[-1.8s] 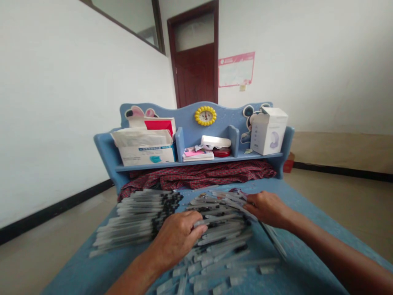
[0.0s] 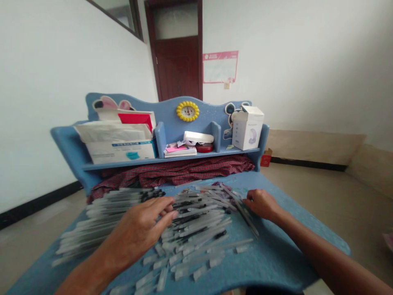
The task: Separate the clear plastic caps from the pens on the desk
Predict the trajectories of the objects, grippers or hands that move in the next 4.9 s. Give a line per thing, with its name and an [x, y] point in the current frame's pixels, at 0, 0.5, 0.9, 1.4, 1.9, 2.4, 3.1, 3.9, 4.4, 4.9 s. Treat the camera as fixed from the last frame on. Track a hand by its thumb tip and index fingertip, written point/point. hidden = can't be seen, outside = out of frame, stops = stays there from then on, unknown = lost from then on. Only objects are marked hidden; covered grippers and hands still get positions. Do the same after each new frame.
translucent pen with black tip: [165, 211] [88, 241] [89, 258] [87, 255] stops
translucent pen with black tip: hidden hidden hidden hidden [137, 214] [155, 209] [177, 203] [180, 207] [188, 211] [189, 210]
left hand: [176, 213]/[176, 205] [84, 240]/[87, 245] [97, 254]/[106, 248] [109, 233]/[109, 242] [134, 221]/[141, 215] unknown
right hand: [246, 200]/[249, 204] [247, 202]/[253, 211] unknown

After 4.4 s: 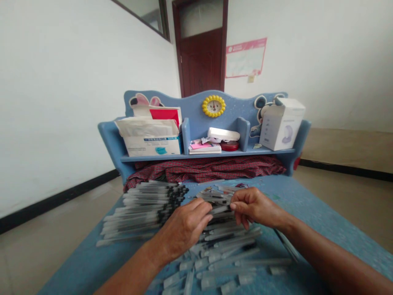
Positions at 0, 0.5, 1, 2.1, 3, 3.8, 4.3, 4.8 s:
translucent pen with black tip: [215, 211] [216, 211] [217, 214] [215, 213] [207, 208] [198, 202] [192, 179] [218, 190]
left hand: [209, 215]/[211, 218] [211, 216]/[211, 222] [210, 219]/[210, 223] [210, 217]/[210, 223] [204, 212]/[205, 217] [201, 192]/[200, 189] [194, 164]/[202, 168] unknown
right hand: [229, 206]/[235, 213] [227, 205]/[236, 218] [227, 208]/[234, 221] [231, 210]/[231, 213] [236, 197]/[241, 204] [221, 220]/[226, 227] [190, 205]/[195, 227] [248, 225]/[258, 240]

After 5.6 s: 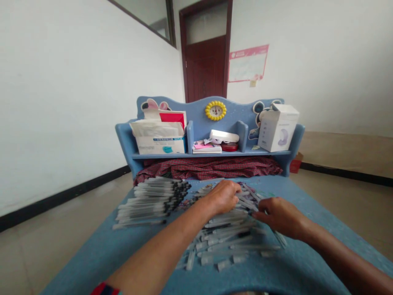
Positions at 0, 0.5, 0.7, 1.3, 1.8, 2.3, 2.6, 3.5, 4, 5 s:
translucent pen with black tip: hidden hidden hidden [167, 193] [224, 204] [224, 209] [224, 209] [221, 205] stops
left hand: [235, 200]/[239, 201] [189, 189]/[192, 189] [154, 202]/[156, 205] [166, 199]/[168, 200] [216, 214]/[221, 213] [216, 218]/[220, 216] [216, 216]/[217, 218] [215, 210]/[218, 212] stops
right hand: [255, 214]/[263, 220] [248, 194]/[256, 203] [239, 189]/[247, 198] [238, 190]/[245, 199] [228, 198]/[240, 211] [225, 208]/[236, 218] [226, 210]/[232, 212] [225, 203]/[228, 205] [226, 202]/[230, 207] [235, 204]/[234, 202]

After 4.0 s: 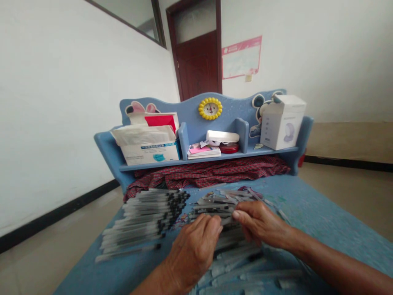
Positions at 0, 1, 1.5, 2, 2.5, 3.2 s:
translucent pen with black tip: [224, 220] [224, 219] [223, 219] [215, 212] [188, 208] [221, 191]
left hand: [220, 229]/[223, 231] [218, 227]/[221, 231] [218, 227]/[221, 229] [212, 220]/[214, 221] [195, 195]/[195, 195] [217, 172]/[218, 175]
right hand: [231, 219]/[237, 225] [242, 220]/[241, 217] [240, 209]/[239, 213] [243, 201]/[248, 208] [247, 204]/[253, 210] [222, 212]/[226, 231]

